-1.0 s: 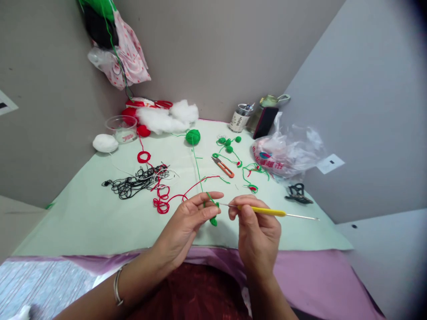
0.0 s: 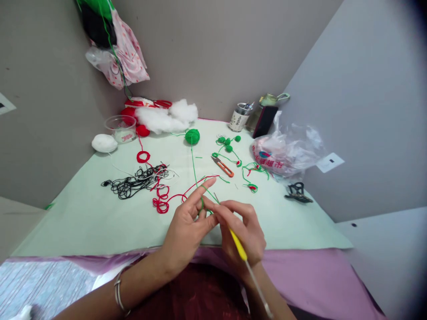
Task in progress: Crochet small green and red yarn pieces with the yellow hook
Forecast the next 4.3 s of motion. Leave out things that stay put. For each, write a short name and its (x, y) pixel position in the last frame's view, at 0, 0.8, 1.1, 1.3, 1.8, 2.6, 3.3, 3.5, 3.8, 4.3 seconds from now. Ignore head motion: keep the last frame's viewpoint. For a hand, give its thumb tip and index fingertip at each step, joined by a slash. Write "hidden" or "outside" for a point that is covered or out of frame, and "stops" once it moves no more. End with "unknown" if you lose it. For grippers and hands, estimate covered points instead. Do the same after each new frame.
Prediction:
yellow crochet hook: (238, 245) (273, 216) (271, 216) (270, 219) (270, 218) (264, 211) (258, 217) (269, 218) (260, 210) (282, 215)
small green crochet piece: (211, 216) (209, 216) (210, 217) (210, 217) (212, 217) (213, 221) (213, 217) (214, 220) (220, 216) (214, 214)
left hand: (229, 211)/(216, 180) (220, 205)/(217, 202) (221, 205)/(218, 204) (220, 205)/(217, 205) (223, 207)/(216, 187) (226, 211)/(223, 190) (226, 204)/(219, 181) (228, 206)/(225, 189) (230, 209)/(228, 191) (226, 201)/(225, 187)
right hand: (223, 215)/(215, 208) (245, 206)/(236, 206) (242, 206)/(233, 207) (241, 209)/(233, 209) (241, 208)/(232, 208) (241, 205)/(232, 207) (234, 207)/(224, 204) (241, 205)/(232, 203) (238, 201)/(229, 201) (248, 206)/(239, 203)

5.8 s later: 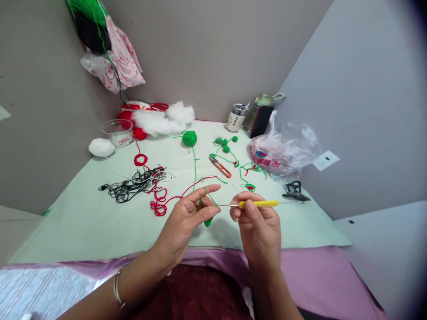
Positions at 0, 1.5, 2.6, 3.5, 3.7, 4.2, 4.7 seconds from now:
yellow crochet hook: (259, 204) (264, 209) (259, 216) (263, 221) (266, 203) (241, 150) (218, 144)
small green crochet piece: (209, 219) (214, 220) (215, 220) (218, 223) (214, 221) (218, 170) (206, 176)
left hand: (224, 204)/(221, 185) (225, 207)/(223, 187) (226, 204)/(227, 190) (224, 203)/(225, 192) (227, 208)/(227, 200) (225, 154)/(217, 158) (210, 153)/(205, 157)
right hand: (244, 199)/(236, 199) (240, 202)/(233, 204) (237, 206)/(229, 201) (237, 208)/(229, 204) (250, 199)/(241, 202) (206, 184)/(206, 186) (205, 176)/(204, 191)

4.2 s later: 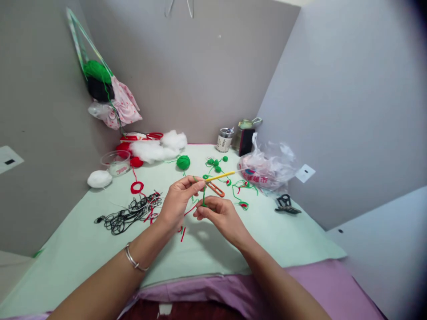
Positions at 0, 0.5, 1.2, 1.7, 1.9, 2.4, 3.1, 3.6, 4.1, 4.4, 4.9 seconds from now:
yellow crochet hook: (220, 177) (204, 172) (183, 164) (169, 157) (170, 158) (178, 163) (211, 190) (211, 190) (209, 190) (210, 192) (226, 207)
small green crochet piece: (204, 196) (196, 200) (178, 193) (170, 189) (170, 190) (173, 193) (187, 197) (196, 199) (194, 199) (195, 201) (194, 217)
orange thread snips: (215, 188) (215, 188) (206, 179) (186, 194) (183, 194) (208, 223) stops
left hand: (208, 182)/(203, 185) (198, 180)/(194, 183) (170, 170)/(175, 170) (165, 172)/(166, 170) (167, 173)/(166, 170) (173, 174)/(171, 174) (197, 187)/(192, 187) (202, 189)/(199, 190) (199, 187)/(193, 188) (200, 187)/(196, 189) (202, 201)/(199, 203)
right hand: (195, 209)/(196, 210) (196, 201)/(196, 214) (210, 178)/(206, 184) (186, 199)/(189, 199) (182, 199)/(185, 200) (200, 196)/(199, 201) (201, 176)/(200, 177) (211, 181)/(207, 184) (205, 191)/(198, 193) (202, 193)/(198, 190) (210, 203)/(203, 201)

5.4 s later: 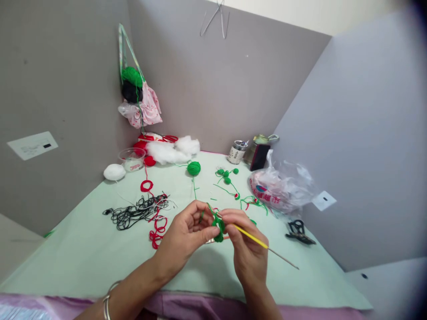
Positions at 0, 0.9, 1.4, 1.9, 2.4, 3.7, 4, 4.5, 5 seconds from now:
yellow crochet hook: (250, 236) (249, 220) (250, 252) (267, 239) (264, 255) (245, 270) (247, 274) (256, 251) (259, 242)
small green crochet piece: (218, 228) (212, 231) (224, 242) (220, 227) (214, 232) (210, 235) (216, 237) (220, 232) (223, 234)
left hand: (224, 228)/(214, 219) (216, 221)/(219, 212) (226, 233)/(226, 212) (221, 225)/(221, 213) (218, 226)/(210, 217) (210, 230)/(217, 220) (212, 229)/(221, 225) (218, 227)/(217, 211) (223, 230)/(219, 210)
right hand: (228, 223)/(222, 221) (241, 215)/(230, 221) (231, 229)/(223, 221) (245, 225)/(237, 223) (234, 238)/(224, 237) (224, 241)/(214, 240) (226, 241)/(216, 239) (232, 232)/(224, 231) (236, 230)/(228, 231)

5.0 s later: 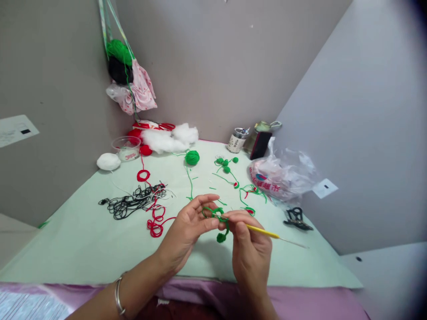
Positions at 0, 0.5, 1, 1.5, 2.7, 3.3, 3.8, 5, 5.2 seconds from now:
yellow crochet hook: (262, 231) (271, 217) (271, 243) (256, 266) (261, 231) (257, 218) (276, 249) (282, 240) (279, 245)
small green crochet piece: (222, 223) (227, 226) (222, 227) (222, 228) (223, 222) (227, 232) (229, 229) (231, 230) (227, 228)
left hand: (223, 219)/(218, 199) (225, 223)/(224, 214) (220, 218)/(218, 220) (222, 221)/(218, 220) (217, 217)/(218, 211) (208, 208)/(217, 200) (232, 219)/(234, 222) (228, 224)/(236, 210) (225, 224)/(235, 219)
right hand: (237, 219)/(227, 221) (255, 207)/(246, 207) (240, 229)/(229, 231) (229, 235)/(220, 231) (236, 219)/(228, 219) (246, 218)/(237, 228) (244, 231)/(234, 231) (254, 229)/(246, 227) (252, 232)/(243, 231)

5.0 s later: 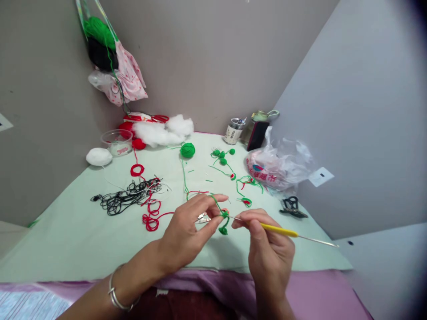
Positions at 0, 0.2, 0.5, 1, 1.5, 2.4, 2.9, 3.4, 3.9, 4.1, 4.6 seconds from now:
yellow crochet hook: (278, 229) (274, 235) (279, 248) (274, 230) (265, 227) (272, 238) (268, 223) (268, 233) (271, 232) stops
small green crochet piece: (224, 221) (220, 219) (223, 220) (216, 232) (225, 226) (217, 219) (218, 224) (225, 227) (223, 221) stops
left hand: (222, 215)/(230, 201) (219, 216)/(229, 210) (224, 213)/(225, 194) (221, 234)/(232, 209) (232, 231)/(232, 199) (229, 219)/(230, 198) (230, 225)/(233, 207) (232, 218)/(230, 197) (229, 215)/(228, 203) (227, 213)/(225, 208) (226, 214)/(222, 213)
right hand: (249, 219)/(240, 218) (247, 222)/(237, 222) (248, 229)/(237, 226) (251, 223)/(242, 228) (240, 219)/(233, 219) (243, 224)/(236, 221) (248, 217)/(238, 220) (241, 218)/(233, 217) (245, 216)/(237, 216) stops

